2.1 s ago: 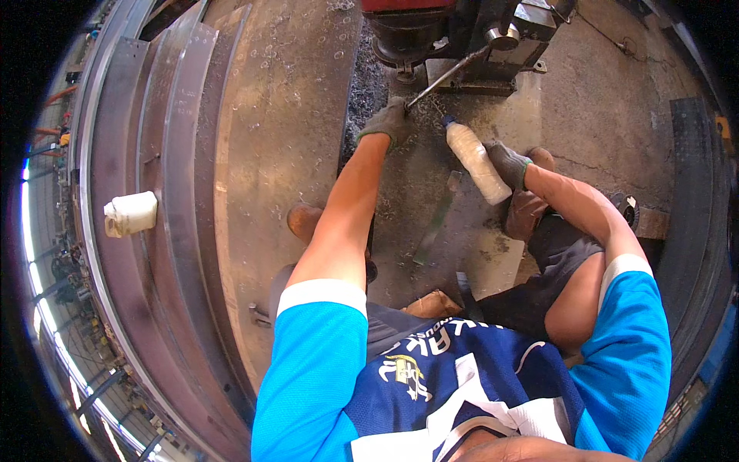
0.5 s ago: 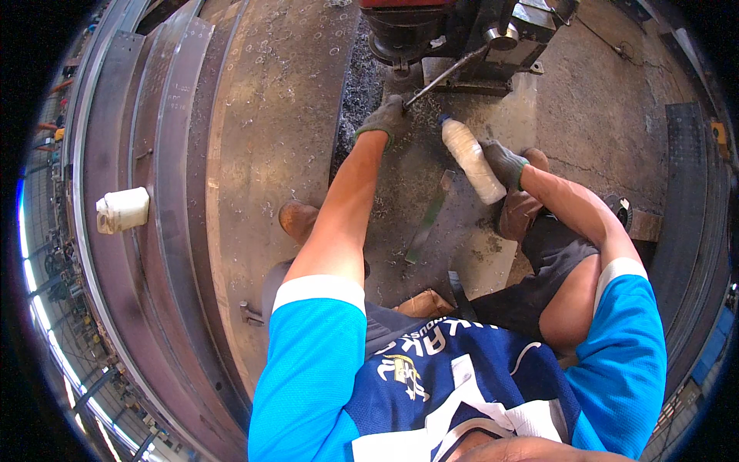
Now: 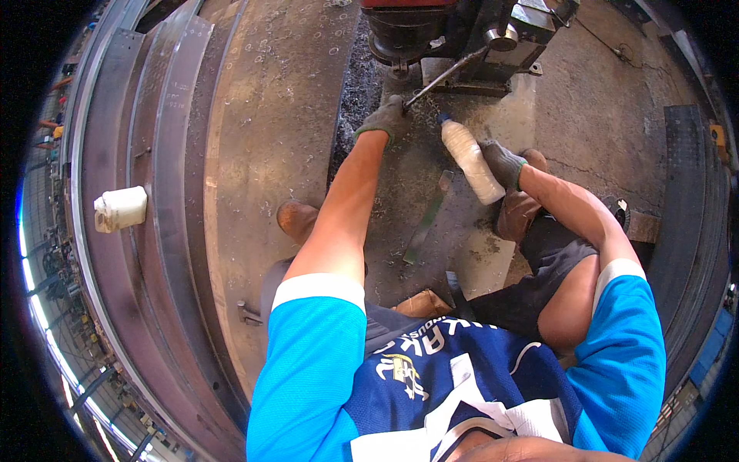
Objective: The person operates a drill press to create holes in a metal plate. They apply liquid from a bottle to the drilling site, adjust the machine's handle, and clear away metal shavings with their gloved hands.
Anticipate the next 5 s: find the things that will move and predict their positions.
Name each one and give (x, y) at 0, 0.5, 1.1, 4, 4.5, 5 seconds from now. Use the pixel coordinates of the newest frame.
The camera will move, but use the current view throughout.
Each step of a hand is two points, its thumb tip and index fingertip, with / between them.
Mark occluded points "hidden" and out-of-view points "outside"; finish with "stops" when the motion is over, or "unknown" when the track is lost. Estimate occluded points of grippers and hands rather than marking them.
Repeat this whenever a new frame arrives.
plastic bottle with blue cap: (471, 161) (471, 162) (471, 160) (511, 203) stops
spoked steel drill feed handle: (499, 38) (498, 38) (497, 37) hidden (495, 45) (451, 55)
right hand: (468, 152)/(467, 158) (473, 156)/(472, 159) (472, 153)/(469, 158) (545, 66)/(545, 62) (585, 76)/(583, 71) unknown

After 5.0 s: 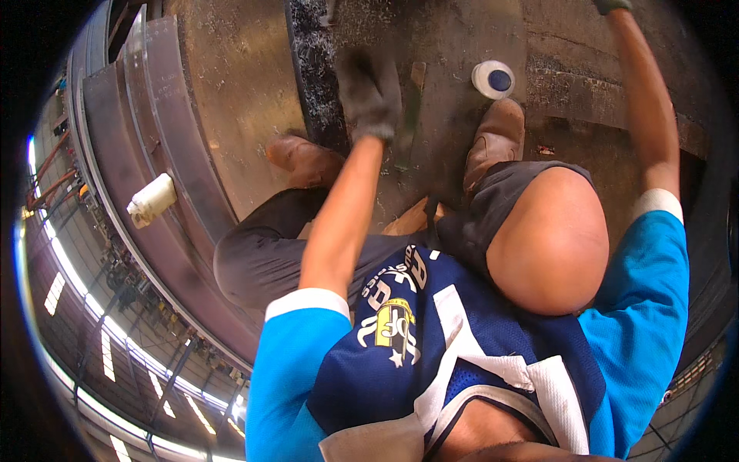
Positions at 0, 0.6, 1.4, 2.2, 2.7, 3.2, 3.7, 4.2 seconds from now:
flat green metal strip: (413, 106) (413, 106) (298, 21) (316, 4) (325, 3) (328, 7) (330, 9) (319, 2)
left hand: (400, 58)/(363, 41) (401, 153)/(377, 138) (332, 41)/(338, 44) (343, 35)/(343, 35) (346, 32)/(344, 33) (349, 37)/(343, 34) (347, 36)/(343, 36) (314, 25)/(312, 26)

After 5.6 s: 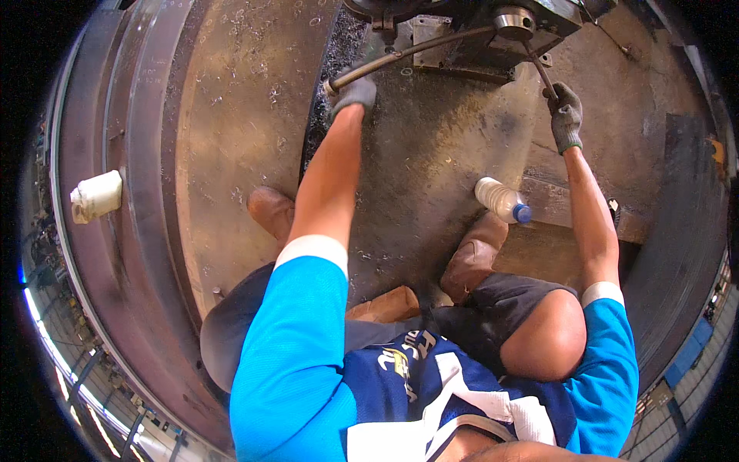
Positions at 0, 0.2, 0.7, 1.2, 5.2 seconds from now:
flat green metal strip: hidden (363, 58) hidden hidden (451, 206)
spoked steel drill feed handle: (513, 23) (509, 23) (490, 14) (481, 10) (470, 124)
red and black magnetic drill press: (450, 23) (450, 23) (450, 23) (450, 23) (426, 34)
left hand: (364, 77)/(358, 72) (377, 98)/(370, 94) (386, 140)/(375, 126) (385, 149)/(376, 136) unknown
right hand: (550, 98)/(546, 93) (550, 99)/(545, 93) (555, 99)/(548, 96) (565, 87)/(556, 87) (626, 133)/(628, 133)

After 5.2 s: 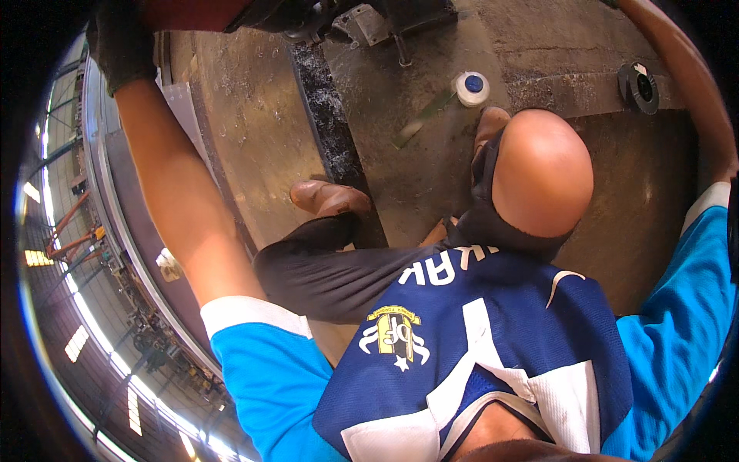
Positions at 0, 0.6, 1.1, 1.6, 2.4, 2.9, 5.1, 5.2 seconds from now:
spoked steel drill feed handle: (400, 44) (466, 13) outside outside (234, 2) (234, 1) outside outside
red and black magnetic drill press: (294, 14) outside (293, 0) (301, 6) (322, 11) (322, 12) outside outside
right hand: outside outside (484, 18)/(483, 19) (504, 13)/(501, 12) outside outside (174, 9)/(168, 19) (176, 22)/(170, 36)

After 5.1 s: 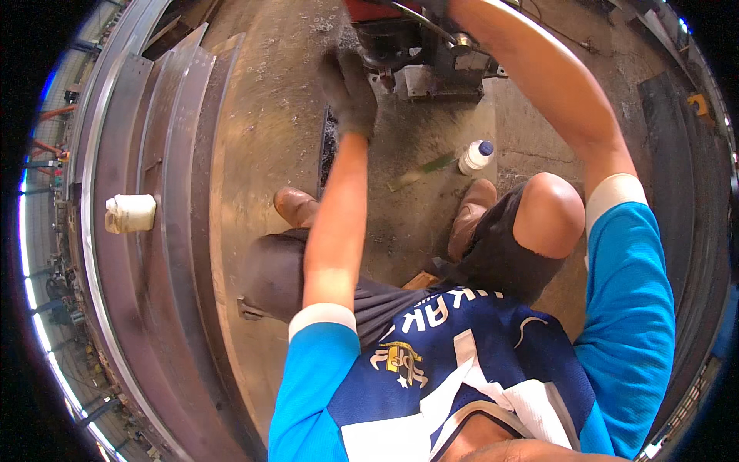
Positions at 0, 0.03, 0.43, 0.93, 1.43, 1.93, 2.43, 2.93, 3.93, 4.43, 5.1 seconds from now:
spoked steel drill feed handle: (463, 43) (462, 43) (512, 45) (502, 37) (458, 33) (471, 39) (471, 42) (454, 42) (458, 41) (469, 45) (474, 45)
red and black magnetic drill press: (416, 44) (416, 44) (416, 44) (416, 44) (416, 44) (416, 44) (416, 44) (416, 44) (416, 44) (411, 28) (412, 42)
left hand: (357, 54)/(334, 49) (367, 73)/(342, 67) (461, 180)/(440, 138) (487, 179)/(471, 130) (490, 175)/(480, 146) (489, 175)/(479, 150) (491, 134)/(476, 100) (589, 59)/(580, 41) outside outside outside
right hand: outside outside (309, 43)/(296, 45) (305, 48)/(295, 49) (344, 23)/(346, 30) (638, 55)/(632, 69) (636, 57)/(637, 68) (529, 12)/(524, 10) (532, 93)/(525, 86) (562, 88)/(557, 83) (566, 89)/(561, 81)

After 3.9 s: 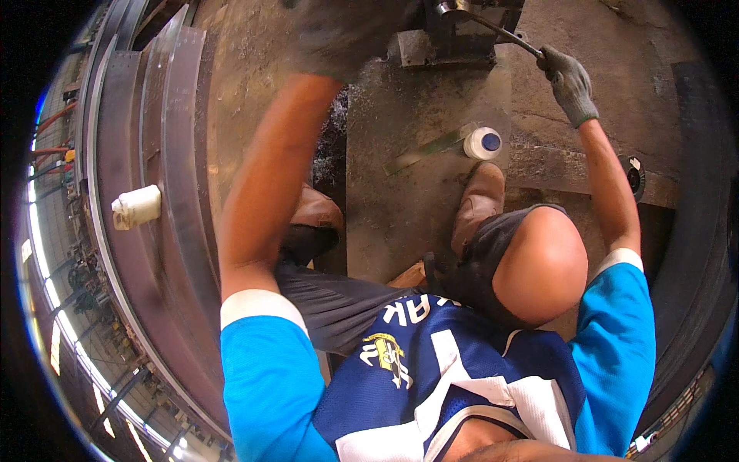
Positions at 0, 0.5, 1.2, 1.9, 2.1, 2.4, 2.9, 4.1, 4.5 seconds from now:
spoked steel drill feed handle: (454, 9) (472, 9) (478, 9) (479, 10) (465, 7) (464, 9) outside (586, 61) (469, 13)
red and black magnetic drill press: (433, 25) (396, 12) (401, 19) (404, 20) outside stops
right hand: (546, 65)/(538, 56) (580, 64)/(576, 58) (585, 65)/(580, 55) (585, 62)/(579, 54) (583, 67)/(581, 62) (567, 46)/(565, 43) outside/(515, 1) (224, 59)/(226, 48) (243, 63)/(248, 45)

